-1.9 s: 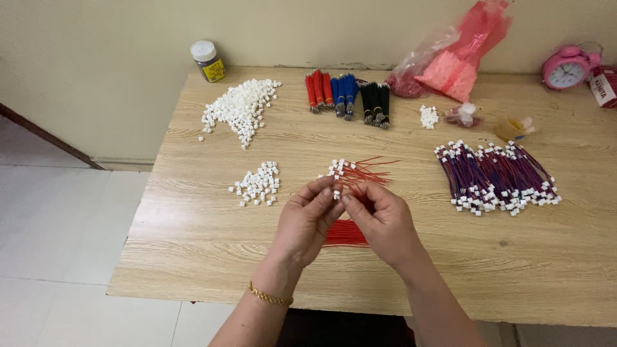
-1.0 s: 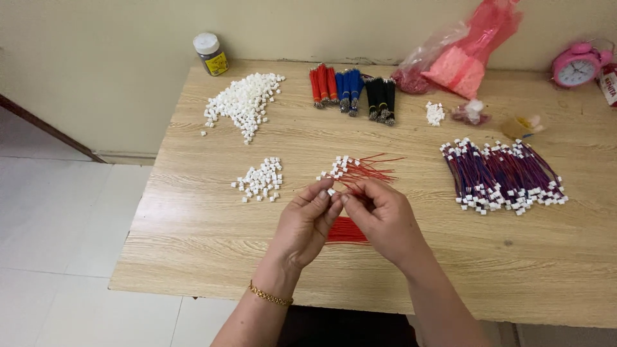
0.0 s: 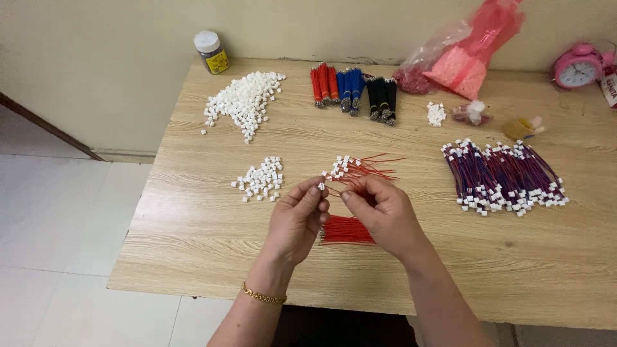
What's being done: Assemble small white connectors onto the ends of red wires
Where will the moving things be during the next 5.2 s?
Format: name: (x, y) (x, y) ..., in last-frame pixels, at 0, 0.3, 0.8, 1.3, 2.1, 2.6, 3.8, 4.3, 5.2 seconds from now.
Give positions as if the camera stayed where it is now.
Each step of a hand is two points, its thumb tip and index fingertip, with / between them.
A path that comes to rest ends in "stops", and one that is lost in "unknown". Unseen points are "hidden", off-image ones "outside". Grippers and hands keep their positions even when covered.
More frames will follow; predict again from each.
small white connector: (321, 186) (328, 192) (329, 193) (330, 193) (332, 174) (317, 187) hidden hidden hidden
thin red wire: (339, 194) (346, 195) (347, 195) (349, 194) (358, 176) (342, 193) hidden hidden hidden
left hand: (317, 188)/(323, 179) (321, 193)/(328, 184) (322, 195)/(329, 185) (324, 196)/(330, 186) (330, 178)/(332, 173) (278, 198)/(267, 191) (339, 197)/(343, 196) (332, 190)/(340, 184) (329, 189)/(335, 185)
right hand: (344, 194)/(344, 195) (343, 200)/(344, 202) (342, 200)/(344, 203) (344, 201)/(346, 204) (380, 167)/(376, 172) (356, 184)/(356, 181) (351, 198)/(348, 198) (357, 196)/(354, 190) (350, 194)/(351, 191)

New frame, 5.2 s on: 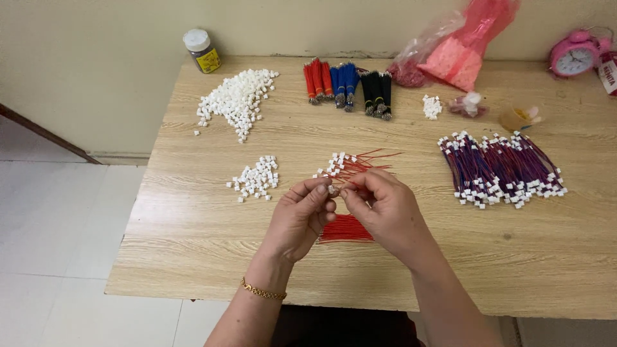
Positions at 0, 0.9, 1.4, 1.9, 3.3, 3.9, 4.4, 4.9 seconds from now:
small white connector: (332, 189) (335, 183) (313, 187) hidden hidden hidden hidden hidden
thin red wire: hidden hidden hidden (337, 188) (342, 191) (349, 193) (346, 188) (340, 182)
left hand: (322, 188)/(328, 183) (328, 185)/(330, 179) (267, 194)/(263, 196) (323, 188)/(324, 181) (322, 191)/(325, 181) (326, 194)/(330, 185) (324, 191)/(327, 182) (320, 188)/(320, 180)
right hand: (343, 194)/(344, 190) (338, 187)/(342, 187) (344, 174)/(341, 172) (335, 187)/(331, 193) (346, 193)/(343, 198) (344, 191)/(345, 197) (341, 190)/(342, 196) (339, 183)/(340, 187)

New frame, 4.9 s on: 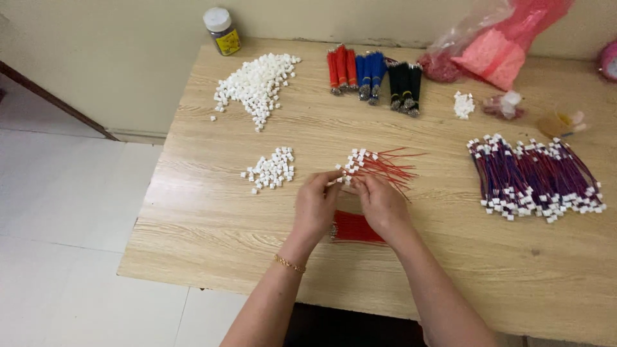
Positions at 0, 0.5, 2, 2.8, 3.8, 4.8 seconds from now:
small white connector: hidden hidden (350, 192) (345, 172) (331, 189) (331, 189)
thin red wire: hidden (375, 172) (370, 208) (371, 188) (357, 196) (357, 196)
small bunch of red wires: hidden hidden hidden hidden (353, 205) (391, 185)
left hand: (337, 186)/(338, 177) (292, 178)/(289, 177) (344, 187)/(350, 194) (345, 165)/(347, 169) (343, 237)/(344, 221) (297, 191)/(299, 182)
right hand: (358, 183)/(359, 186) (371, 176)/(371, 166) (364, 206)/(367, 211) (377, 198)/(377, 192) (354, 207)/(352, 202) (387, 191)/(387, 188)

